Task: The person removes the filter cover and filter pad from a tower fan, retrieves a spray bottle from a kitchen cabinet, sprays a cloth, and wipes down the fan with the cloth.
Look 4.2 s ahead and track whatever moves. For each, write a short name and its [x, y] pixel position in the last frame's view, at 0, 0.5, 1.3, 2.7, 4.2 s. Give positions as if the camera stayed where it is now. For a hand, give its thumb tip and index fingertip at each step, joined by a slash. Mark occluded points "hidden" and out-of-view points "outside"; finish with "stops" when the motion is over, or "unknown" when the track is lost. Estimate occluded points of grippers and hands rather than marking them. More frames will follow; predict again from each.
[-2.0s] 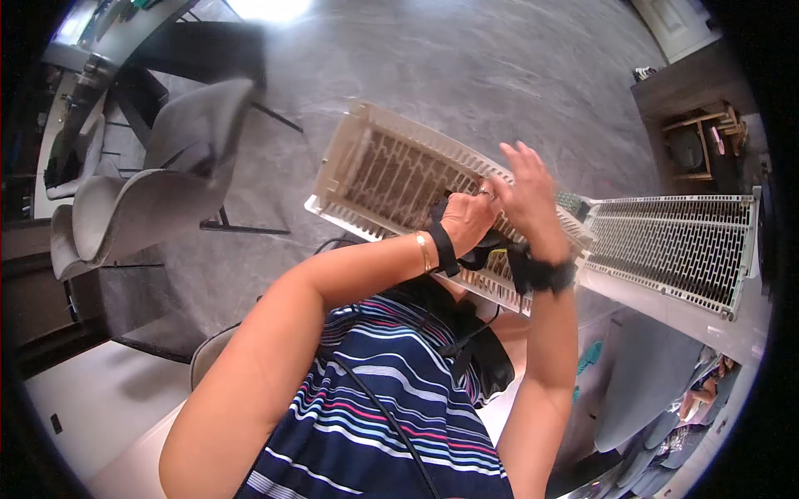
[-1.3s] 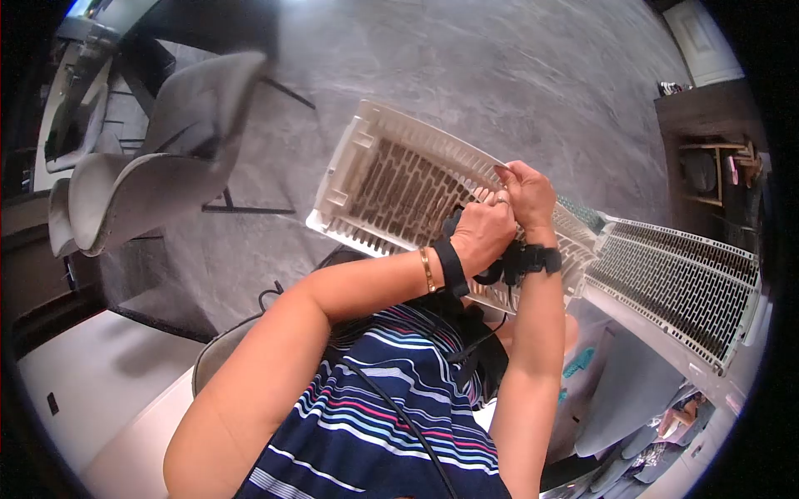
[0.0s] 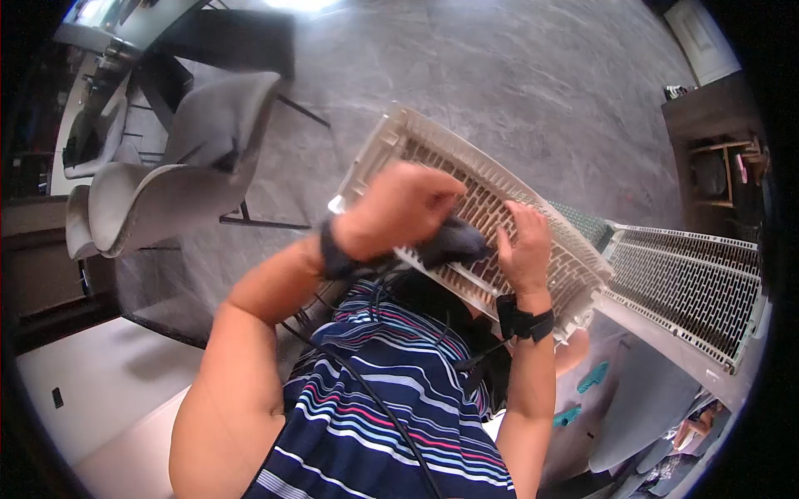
curved white mesh filter frame: [474, 222] [470, 223] [466, 230] [466, 235] [469, 238]
yellow and dark gray cloth: [449, 242] [352, 150] [352, 181] hidden hidden
left hand: [450, 193]/[458, 183] [402, 124]/[386, 102] [421, 127]/[403, 121] [419, 134]/[399, 130] [422, 138]/[409, 135]
right hand: [505, 226]/[513, 199] [503, 226]/[515, 200] [480, 210]/[492, 193] [447, 186]/[454, 184] [423, 183]/[442, 181]

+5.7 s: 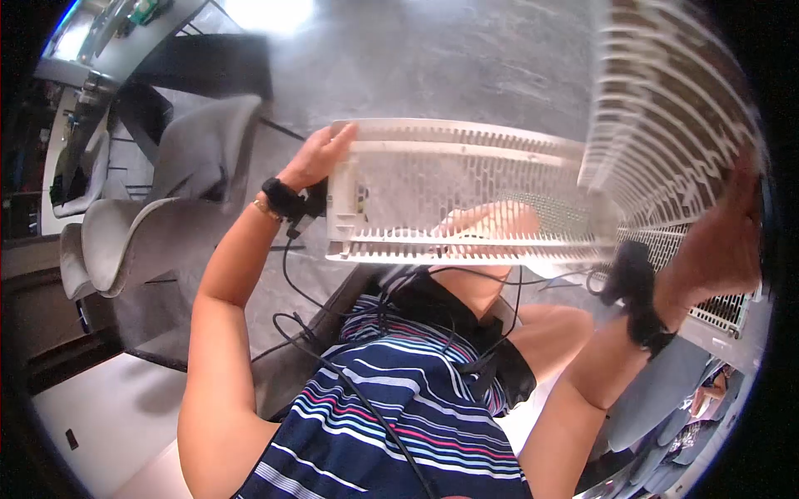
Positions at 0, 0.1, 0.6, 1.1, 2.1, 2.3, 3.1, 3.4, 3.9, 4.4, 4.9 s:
white plastic filter cover: [464, 191] [455, 162] [375, 115] [354, 89] [384, 104] [383, 110] [387, 92] [389, 93] [402, 128] [335, 159] [280, 99]
curved white mesh filter frame: [668, 119] [694, 161] [671, 155] [527, 164] [637, 134] [608, 104] [452, 126] [443, 126] [407, 131] [337, 159] [280, 98]
yellow and dark gray cloth: [316, 197] [298, 186] [285, 199] [285, 218] [290, 207] [292, 204] [286, 213] [290, 214] [297, 220] [312, 242] [314, 207]
left hand: [352, 126]/[357, 137] [324, 111]/[328, 122] [273, 128]/[280, 133] [249, 153]/[267, 155] [267, 144]/[277, 150] [274, 143]/[282, 145] [274, 153]/[290, 153] [274, 155]/[291, 153] [282, 167]/[294, 167] [281, 195]/[287, 204] [254, 180]/[269, 184]

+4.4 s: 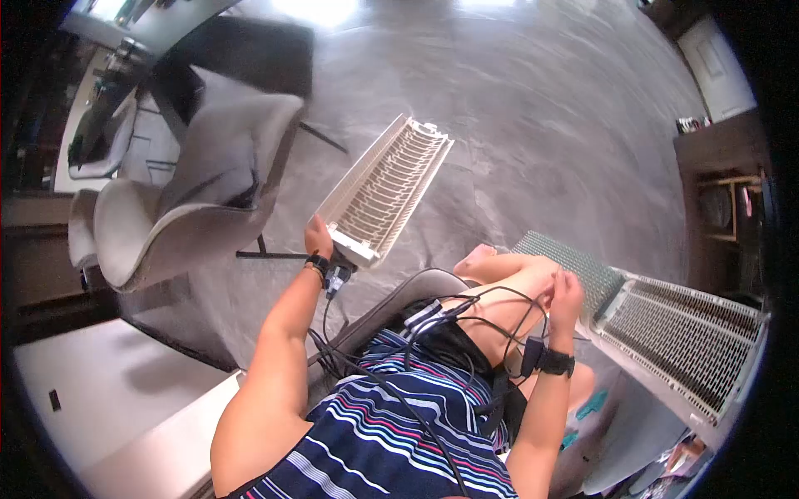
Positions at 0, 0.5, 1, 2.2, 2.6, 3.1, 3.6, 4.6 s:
white plastic filter cover: [385, 190] [346, 119] [315, 125] [220, 15] outside [213, 1] stops
curved white mesh filter frame: [388, 191] [347, 119] [322, 125] [223, 5] outside outside stops
yellow and dark gray cloth: [342, 262] [353, 232] [335, 241] [257, 117] [256, 53] [299, 134] [651, 306] [611, 302]
left hand: [318, 210]/[321, 218] [294, 195]/[307, 198] [268, 213]/[277, 214] [170, 72]/[171, 83] [188, 41]/[191, 61] [285, 118]/[272, 106] [649, 287]/[648, 278] [633, 307]/[635, 303]
right hand: [561, 268]/[553, 274] [561, 275]/[553, 278] [571, 289]/[565, 292] [571, 291]/[565, 295] [584, 265]/[576, 268] [559, 271]/[551, 272] [645, 299]/[640, 271] [573, 479]/[577, 469]

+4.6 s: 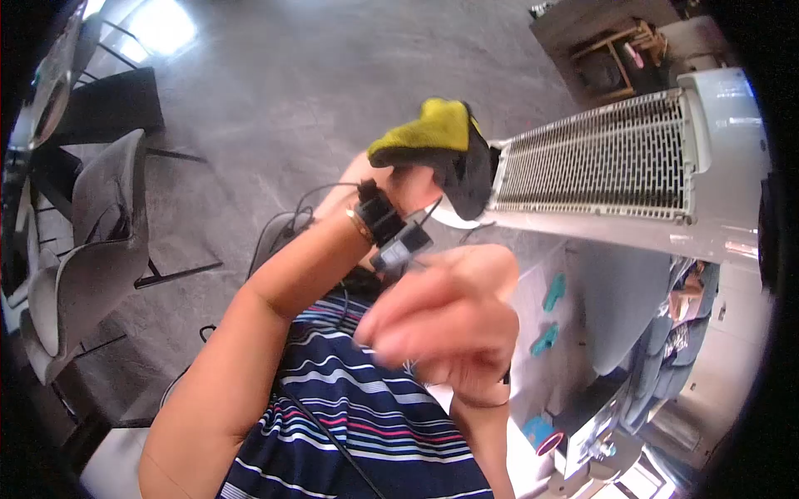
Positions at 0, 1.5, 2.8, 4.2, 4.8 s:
yellow and dark gray cloth: [439, 150] [372, 113] [197, 143] [375, 32] [623, 198]
green honeycomb filter pad: hidden [448, 162] outside hidden hidden
left hand: [467, 140]/[478, 141] [328, 97]/[374, 83] [175, 133]/[196, 105] [341, 17]/outside [628, 210]/[642, 199]
right hand: [399, 371]/[383, 348] [457, 171]/[490, 171] outside unknown

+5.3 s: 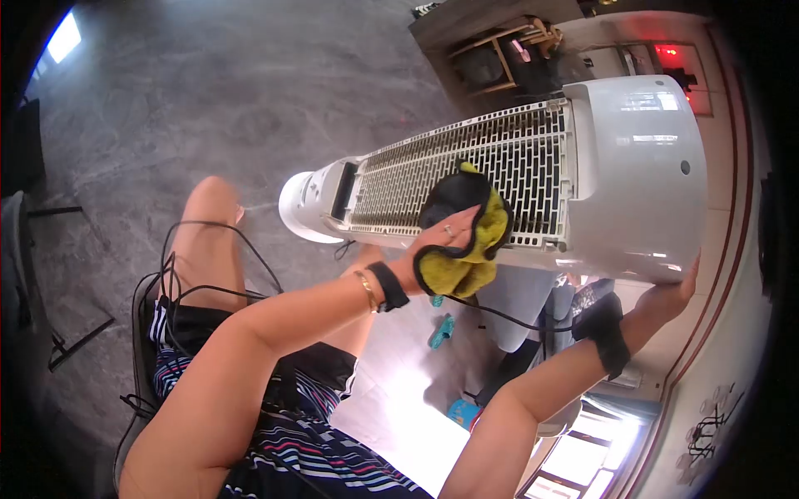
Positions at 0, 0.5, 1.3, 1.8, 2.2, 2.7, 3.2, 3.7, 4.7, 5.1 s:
yellow and dark gray cloth: [464, 231] [459, 236] [480, 219] [476, 231] [520, 195] [506, 246] [541, 224] [389, 221] [446, 157] [550, 118]
left hand: [474, 246]/[486, 230] [476, 239]/[476, 208] [494, 185]/[502, 182] [486, 240]/[485, 210] [527, 152]/[531, 127] [488, 242]/[513, 226] [541, 202]/[563, 172] [400, 209]/[396, 189] [453, 147]/[454, 126] [543, 118]/[551, 88]
right hand: [698, 256]/[687, 233] [699, 266]/[696, 241] [699, 269]/[692, 246] [698, 268]/[689, 247] [694, 271]/[681, 250] [694, 269]/[683, 244] [692, 259]/[682, 234] [692, 263]/[685, 240] [695, 275]/[686, 257] [698, 279]/[689, 260]

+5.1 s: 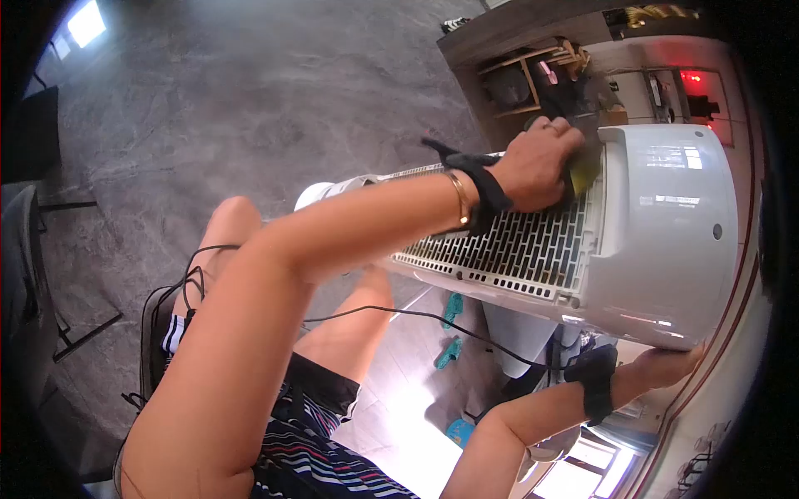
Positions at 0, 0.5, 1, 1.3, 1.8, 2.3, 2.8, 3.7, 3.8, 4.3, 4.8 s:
yellow and dark gray cloth: [574, 168] [480, 177] [452, 188] [438, 180] [452, 182] [366, 187] [307, 179] outside outside hidden hidden
left hand: [568, 168]/[579, 136] [491, 171]/[493, 151] [452, 187]/[460, 171] [442, 176]/[446, 167] [453, 175]/[454, 161] [382, 184]/[396, 173] [356, 203]/[360, 174] outside outside unknown
right hand: [700, 340]/[696, 318] [697, 338]/[694, 316] [703, 339]/[699, 315] [700, 340]/[695, 321] [706, 343]/[699, 323] [707, 324]/[700, 305] [464, 348]/[468, 326] outside outside unknown

